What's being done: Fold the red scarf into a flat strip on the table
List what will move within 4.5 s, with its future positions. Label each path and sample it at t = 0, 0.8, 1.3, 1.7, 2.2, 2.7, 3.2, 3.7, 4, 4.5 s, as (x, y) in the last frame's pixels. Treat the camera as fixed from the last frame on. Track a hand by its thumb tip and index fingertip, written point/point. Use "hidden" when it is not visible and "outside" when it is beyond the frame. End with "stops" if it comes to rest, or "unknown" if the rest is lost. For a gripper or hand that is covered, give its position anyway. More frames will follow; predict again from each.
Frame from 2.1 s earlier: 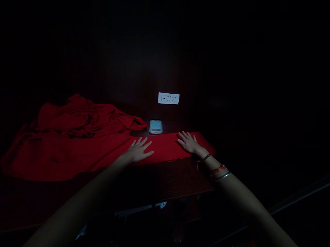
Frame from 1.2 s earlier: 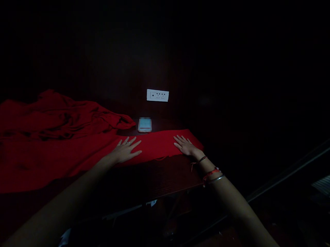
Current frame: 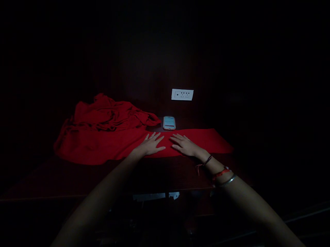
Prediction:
left hand: (165, 148)/(163, 138) (149, 155)/(155, 151) (153, 153)/(156, 150) (155, 151)/(156, 152) (156, 151)/(156, 154) (155, 154)/(157, 154) (157, 157)/(159, 158) (162, 156)/(164, 146) (161, 159)/(164, 145) (155, 156)/(157, 156)
right hand: (174, 145)/(172, 138) (171, 155)/(166, 153) (170, 151)/(169, 152) (171, 156)/(168, 151) (171, 151)/(172, 152) (173, 152)/(172, 154) (174, 149)/(170, 146) (172, 153)/(170, 144) (172, 158)/(168, 143) (167, 160)/(165, 155)

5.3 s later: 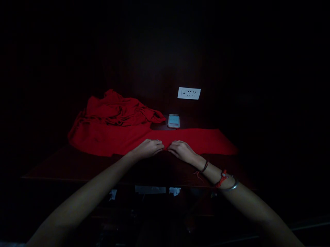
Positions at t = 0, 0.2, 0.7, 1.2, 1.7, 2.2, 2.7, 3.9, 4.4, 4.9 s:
left hand: (161, 149)/(161, 150) (161, 149)/(160, 151) (162, 151)/(162, 154) (158, 156)/(163, 146) (171, 143)/(166, 134) (171, 144)/(165, 133) (170, 141)/(166, 134) (166, 141)/(164, 134) (155, 159)/(161, 152) (136, 151)/(146, 149)
right hand: (169, 151)/(169, 151) (169, 150)/(169, 151) (174, 151)/(169, 144) unknown

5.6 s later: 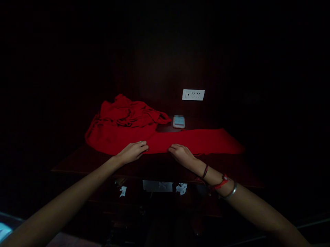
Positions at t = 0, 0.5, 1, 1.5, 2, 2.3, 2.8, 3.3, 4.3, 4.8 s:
left hand: (144, 151)/(147, 152) (130, 152)/(138, 154) (155, 147)/(158, 140) (163, 153)/(164, 141) (156, 160)/(162, 153) (152, 155)/(158, 154) (154, 153)/(157, 155) (158, 147)/(160, 141) (157, 149)/(157, 139) (163, 153)/(166, 142)
right hand: (172, 152)/(170, 153) (181, 157)/(179, 158) (184, 159)/(178, 160) (176, 149)/(173, 139) (175, 158)/(171, 148) (168, 159)/(165, 155) (169, 154)/(168, 157) (173, 157)/(168, 149) (184, 141)/(186, 135) (187, 156)/(182, 146)

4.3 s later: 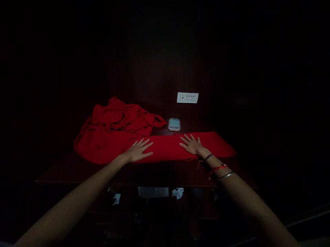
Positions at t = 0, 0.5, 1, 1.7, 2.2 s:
left hand: (153, 153)/(152, 143) (158, 156)/(161, 145) (134, 152)/(143, 149) (111, 145)/(117, 143) (114, 157)/(119, 144)
right hand: (179, 143)/(181, 137) (182, 158)/(177, 149) (160, 160)/(160, 156) (176, 144)/(172, 142) (169, 148)/(166, 146)

